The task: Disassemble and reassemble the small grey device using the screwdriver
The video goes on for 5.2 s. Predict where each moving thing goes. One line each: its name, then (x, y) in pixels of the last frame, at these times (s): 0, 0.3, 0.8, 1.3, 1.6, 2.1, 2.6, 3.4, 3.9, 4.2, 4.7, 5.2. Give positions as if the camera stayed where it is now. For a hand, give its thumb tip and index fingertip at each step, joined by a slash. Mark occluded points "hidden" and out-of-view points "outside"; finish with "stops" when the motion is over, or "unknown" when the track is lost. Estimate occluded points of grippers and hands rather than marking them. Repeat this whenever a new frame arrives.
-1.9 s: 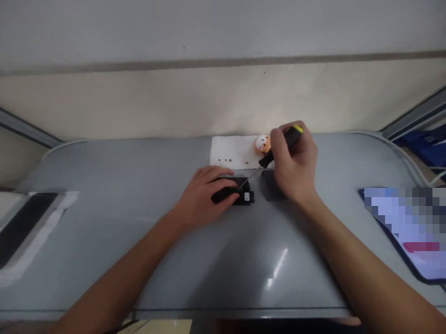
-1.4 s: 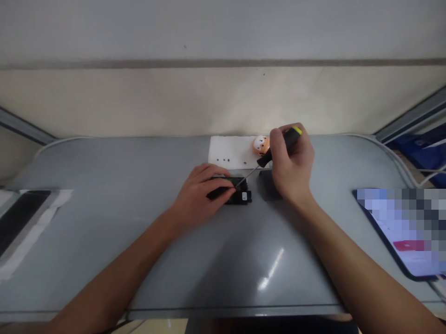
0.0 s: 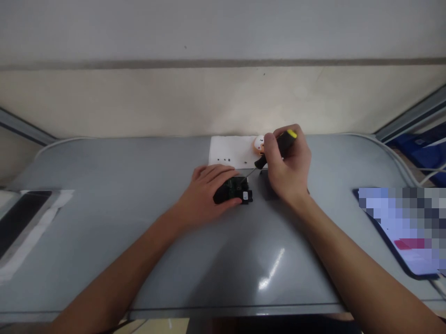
black and yellow screwdriver: (265, 160) (263, 162) (262, 163) (266, 159) (268, 157) (269, 155) (269, 156) (263, 162) (262, 164) (261, 166) (259, 165) (256, 164)
left hand: (239, 198)/(240, 175) (239, 199)/(241, 181) (240, 199)/(243, 182) (235, 191)/(234, 188) (233, 187)/(235, 187) (234, 186)/(234, 189) (234, 187)/(237, 179) (239, 197)/(241, 181) (238, 198)/(241, 182) stops
right hand: (268, 135)/(271, 144) (258, 141)/(265, 148) (256, 144)/(260, 147) (274, 130)/(272, 141) (278, 126)/(277, 140) (278, 126)/(272, 130) (272, 129)/(268, 133) (258, 142)/(259, 145) (253, 147)/(256, 145) (253, 151)/(259, 152) (249, 151)/(255, 151) (250, 148)/(248, 149)

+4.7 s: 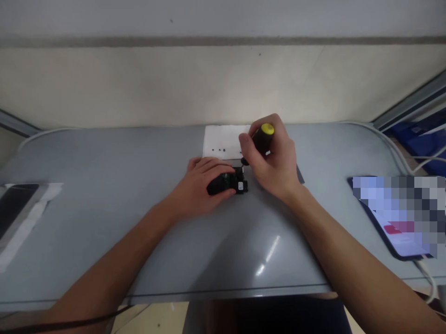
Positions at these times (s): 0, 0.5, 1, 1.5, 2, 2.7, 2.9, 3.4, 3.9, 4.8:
black and yellow screwdriver: (252, 153) (248, 151) (250, 147) (255, 147) (257, 146) (259, 143) (260, 142) (257, 143) (256, 143) (251, 145)
left hand: (234, 190)/(235, 173) (234, 189)/(235, 175) (235, 190)/(235, 175) (234, 187)/(236, 174) (228, 177)/(228, 178) (229, 176)/(229, 178) (231, 180)/(232, 174) (234, 190)/(238, 171) stops
right hand: (242, 138)/(248, 139) (242, 134)/(240, 136) (238, 129)/(245, 137) (258, 110)/(257, 129) (269, 102)/(269, 127) (273, 100)/(269, 125) (269, 100)/(266, 124) (254, 114)/(255, 128) (253, 117)/(252, 131) (272, 101)/(242, 115)

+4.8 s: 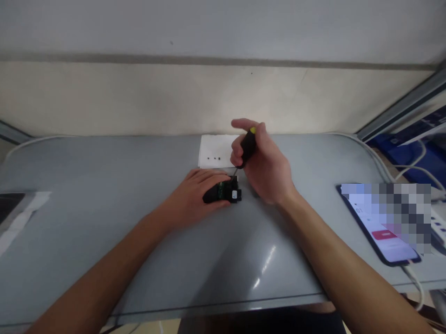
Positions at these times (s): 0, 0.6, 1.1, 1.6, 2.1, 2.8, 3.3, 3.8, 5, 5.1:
black and yellow screwdriver: (244, 156) (242, 160) (247, 157) (247, 159) (244, 161) (251, 161) (253, 166) (252, 165) (250, 151) (245, 152)
left hand: (229, 201)/(232, 182) (229, 198)/(229, 188) (228, 199)/(229, 188) (229, 199)/(229, 188) (228, 199)/(228, 185) (228, 198)/(229, 188) stops
right hand: (261, 117)/(235, 128) (258, 117)/(243, 137) (252, 125)/(248, 142) (249, 127)/(254, 145) (257, 122)/(253, 144) (256, 124)/(257, 144) (256, 121)/(262, 148) (257, 121)/(260, 146) (277, 111)/(250, 134) (263, 115)/(244, 134)

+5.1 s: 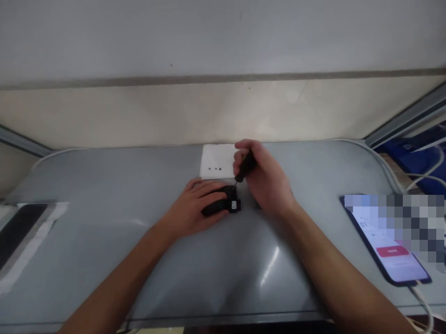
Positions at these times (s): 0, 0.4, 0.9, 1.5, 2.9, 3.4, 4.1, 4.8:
black and yellow screwdriver: (242, 172) (245, 171) (244, 167) (258, 155) (246, 162) (241, 165) (233, 170) (233, 172)
tiny black screw: hidden hidden hidden (236, 172) (211, 186) (208, 187) (209, 188) (211, 189)
left hand: (226, 209)/(229, 201) (227, 209)/(228, 199) (226, 210)/(229, 200) (186, 177)/(199, 171) (210, 189)/(210, 189) (209, 189)/(210, 189) (198, 183)/(206, 181) (206, 189)/(211, 189)
right hand: (259, 138)/(242, 153) (265, 138)/(241, 155) (240, 154)/(243, 159) (262, 142)/(268, 146) (258, 141)/(256, 154) (253, 143)/(252, 156) (237, 158)/(241, 158) (232, 165)/(238, 161)

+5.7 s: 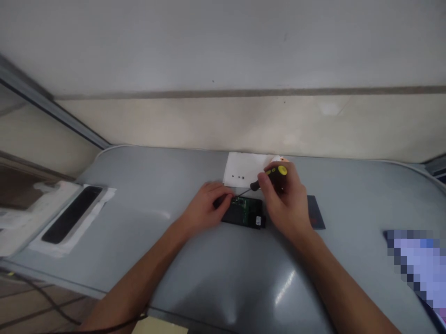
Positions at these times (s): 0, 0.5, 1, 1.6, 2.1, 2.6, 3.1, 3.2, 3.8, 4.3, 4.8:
black and yellow screwdriver: (257, 185) (253, 186) (240, 185) (242, 184) (246, 183) (244, 179) (252, 179) (249, 180) (243, 186) (241, 189) (249, 183)
right hand: (258, 176)/(264, 173) (253, 180)/(259, 176) (234, 178)/(241, 177) (236, 176)/(240, 177) (245, 176)/(249, 174) (238, 162)/(233, 163) (255, 150)/(248, 150) (265, 150)/(247, 148) (241, 160)/(241, 163) (241, 162)/(246, 171) (257, 155)/(253, 158)

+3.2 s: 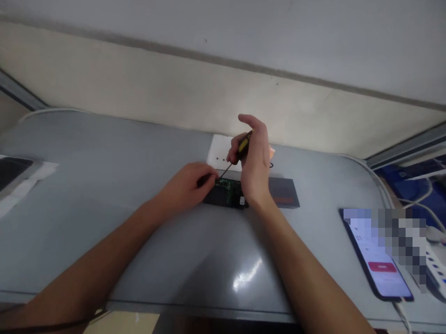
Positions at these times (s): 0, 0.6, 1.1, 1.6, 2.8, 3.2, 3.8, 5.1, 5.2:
black and yellow screwdriver: (237, 156) (232, 160) (230, 163) (237, 159) (246, 161) (297, 141) (291, 190) (276, 163) (268, 158)
grey vented device cover: (279, 192) (279, 192) (279, 192) (279, 192) (279, 192) (279, 192) (272, 190) (238, 186) (235, 185)
left hand: (214, 176)/(218, 181) (215, 177)/(218, 181) (215, 178)/(218, 180) (215, 176)/(218, 181) (215, 177)/(218, 181) (215, 178)/(217, 183) (212, 204)/(219, 175) (224, 199)/(226, 180) (221, 192)/(223, 179)
right hand: (258, 122)/(238, 122) (234, 129)/(231, 136) (235, 129)/(235, 145) (250, 125)/(242, 133) (260, 126)/(256, 139) (297, 123)/(296, 111) (276, 202)/(269, 183) (320, 137)/(289, 149) (305, 145)/(280, 155)

